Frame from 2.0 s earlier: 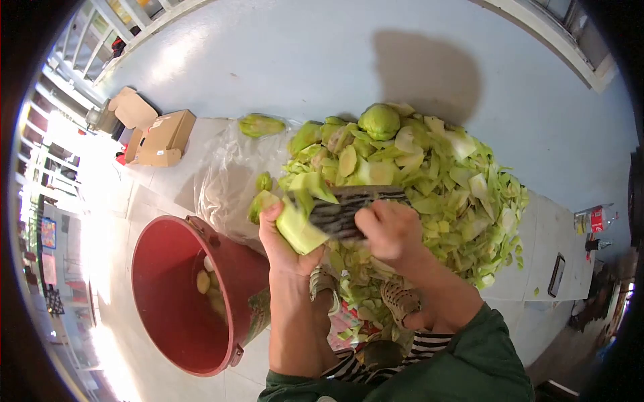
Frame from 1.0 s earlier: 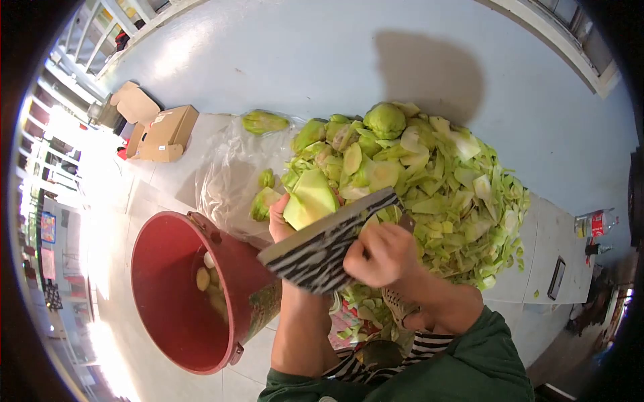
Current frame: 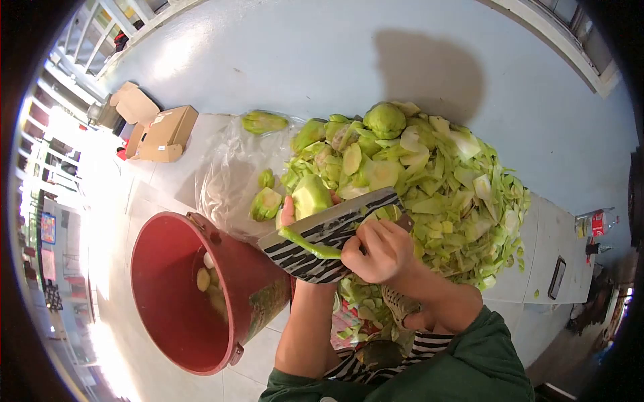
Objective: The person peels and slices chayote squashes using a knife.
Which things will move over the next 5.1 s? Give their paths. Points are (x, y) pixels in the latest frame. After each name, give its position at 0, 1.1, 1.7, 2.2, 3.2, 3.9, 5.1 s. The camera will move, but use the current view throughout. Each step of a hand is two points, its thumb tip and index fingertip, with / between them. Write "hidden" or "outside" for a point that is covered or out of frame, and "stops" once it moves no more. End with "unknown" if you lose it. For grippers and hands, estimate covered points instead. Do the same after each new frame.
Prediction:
black patterned cleaver knife: (330, 237) (350, 201) (327, 244) (332, 235) (345, 206) (327, 250) (335, 244)
pale green chayote being peeled: (312, 199) (304, 216) (296, 209) (295, 204) (307, 214) (298, 217) (296, 207)
left hand: (284, 201)/(317, 189) (269, 199)/(302, 183) (265, 201)/(300, 185) (266, 199)/(297, 185) (275, 192)/(299, 178) (265, 201)/(297, 193) (266, 196)/(301, 192)
right hand: (355, 247)/(359, 246) (371, 224)/(374, 214) (357, 255)/(357, 251) (359, 243)/(362, 241) (363, 221)/(364, 217) (355, 257)/(358, 256) (361, 253)/(366, 247)

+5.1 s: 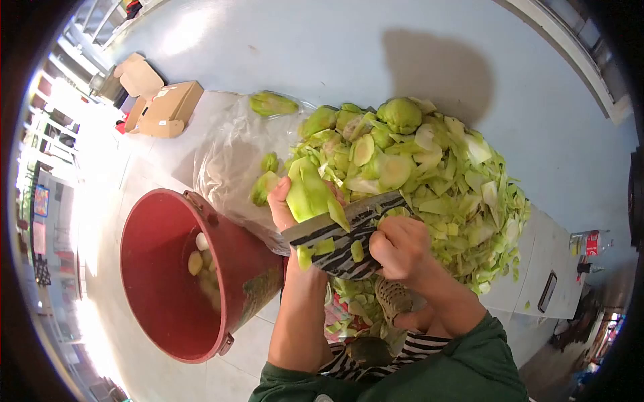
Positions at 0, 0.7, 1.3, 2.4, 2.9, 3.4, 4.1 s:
black patterned cleaver knife: (347, 236) (366, 181) (339, 237) (363, 207) (359, 214) (353, 222) (354, 220)
left hand: (278, 179)/(317, 178) (289, 178)/(331, 170) (284, 192)/(322, 184) (275, 187)/(313, 167) (280, 185)/(316, 164) (286, 188)/(323, 167) (287, 181)/(322, 164)
right hand: (374, 248)/(380, 243) (380, 214)/(389, 201) (368, 246)/(369, 243) (381, 231)/(389, 225) (382, 234)/(389, 226) (375, 237)/(382, 230) (380, 236)/(383, 232)

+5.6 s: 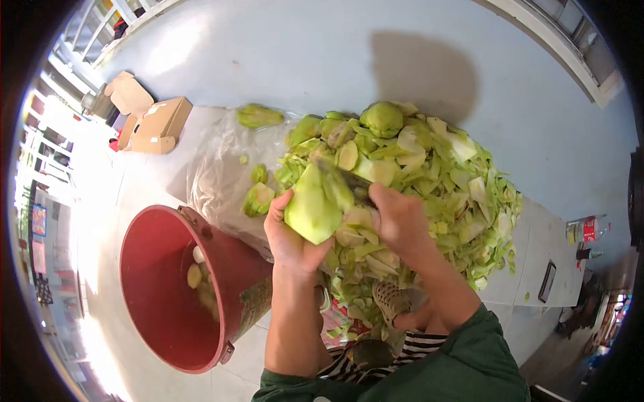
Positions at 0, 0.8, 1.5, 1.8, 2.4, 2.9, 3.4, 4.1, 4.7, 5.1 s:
black patterned cleaver knife: (355, 186) (346, 208) (356, 183) (336, 229) (346, 210) (362, 177) (380, 193) (314, 239) (314, 243) (324, 199)
pale green chayote being peeled: (315, 204) (299, 201) (304, 208) (304, 195) (304, 205) (304, 205) (290, 189) (270, 206) (288, 200) (279, 210)
left hand: (282, 197)/(312, 173) (279, 189)/(302, 174) (287, 193)/(310, 177) (280, 186)/(308, 176) (282, 194)/(299, 178) (279, 194)/(307, 176) (256, 182)/(296, 162) (233, 192)/(257, 178) (254, 192)/(275, 176) (245, 197)/(264, 173)
right hand: (374, 216)/(375, 206) (366, 227)/(369, 224) (377, 209)/(379, 198) (360, 240)/(364, 238) (365, 226)/(369, 224) (381, 203)/(388, 194) (378, 209)/(382, 207) (340, 265)/(344, 263) (341, 261)/(339, 258) (349, 223)/(350, 217)

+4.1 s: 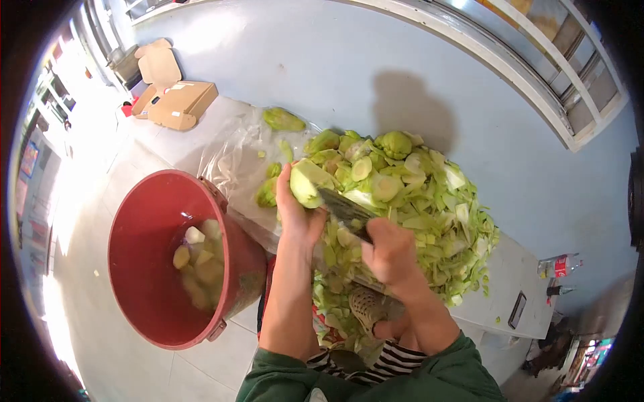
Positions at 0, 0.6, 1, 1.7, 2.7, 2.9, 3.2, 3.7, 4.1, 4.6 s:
black patterned cleaver knife: (348, 213) (344, 218) (352, 189) (351, 206) (335, 216) (339, 211) (339, 210) (362, 204) (375, 201) (358, 205)
pale green chayote being peeled: (311, 184) (329, 181) (321, 187) (306, 192) (321, 201) (323, 202) (326, 204) (336, 202) (351, 197) (349, 205)
left hand: (283, 165)/(305, 159) (306, 167)/(322, 161) (297, 170)/(315, 156) (287, 165)/(298, 170) (303, 171)/(313, 174) (306, 172)/(316, 176) (305, 176)/(318, 177) (311, 171)/(318, 170) (358, 200)/(350, 176) (359, 205)/(350, 183)
right hand: (364, 238)/(371, 234) (363, 237)/(364, 232) (368, 212)/(371, 206) (356, 219)/(365, 219) (343, 229)/(355, 233) (342, 228)/(354, 232) (343, 227)/(353, 225) (352, 221)/(356, 204) (354, 230)/(358, 211) (350, 235)/(352, 212)

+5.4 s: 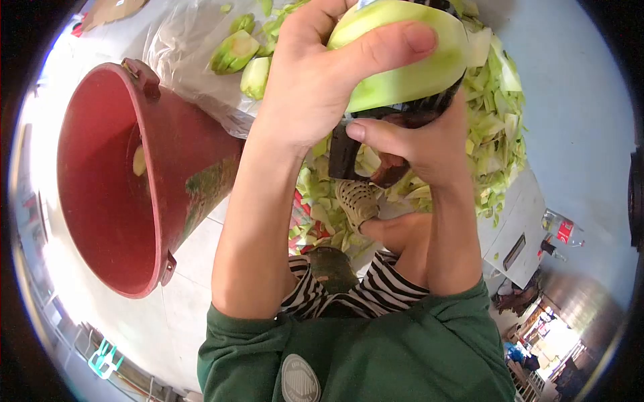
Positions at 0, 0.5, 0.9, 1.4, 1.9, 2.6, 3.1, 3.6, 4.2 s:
black patterned cleaver knife: (387, 106) (380, 106) (375, 103) (376, 104) (373, 107) (402, 102) (402, 123) (411, 129) (383, 109)
pale green chayote being peeled: (397, 55) (393, 53) (391, 52) (393, 54) (390, 66) (418, 76) (418, 71) (418, 71) (396, 63)
left hand: (436, 35)/(407, 10) (430, 24)/(408, 8) (410, 15)/(392, 2) (389, 5)/(390, 16) (379, 10)/(397, 35) (420, 28)/(424, 42) (425, 19)/(432, 37) outside/(405, 17) (403, 11)/(401, 30)
right hand: (352, 129)/(367, 82) (345, 125)/(360, 94) (338, 117)/(359, 83) (339, 119)/(366, 98) (350, 130)/(370, 98) (370, 132)/(389, 105) (373, 131)/(393, 112) (377, 133)/(403, 99) (349, 133)/(377, 70)

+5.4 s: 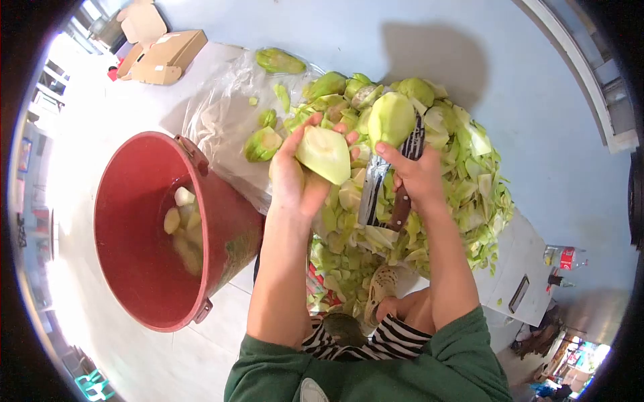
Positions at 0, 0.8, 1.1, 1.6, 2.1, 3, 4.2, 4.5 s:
black patterned cleaver knife: (390, 166) (407, 161) (402, 149) (395, 165) (397, 174) (404, 176) (425, 154) (347, 196)
pale green chayote being peeled: (391, 121) (399, 123) (377, 139) (343, 132) (352, 148) (357, 151) (356, 150) (323, 146)
peeled chayote half: (323, 154) (311, 133) (325, 108) stops
left hand: (301, 125)/(322, 118) (306, 132)/(326, 126) (335, 119)/(368, 127) (315, 140)/(342, 105) (316, 123)/(355, 116) (327, 118)/(362, 119) (327, 125)/(360, 122) (273, 141)/(310, 117)
right hand: (380, 146)/(390, 149) (391, 153)/(403, 148) (383, 166)/(413, 152) (407, 166)/(413, 168) (408, 173)/(407, 172) (413, 177)/(416, 170) (424, 165)/(424, 157) (373, 225)/(377, 216)

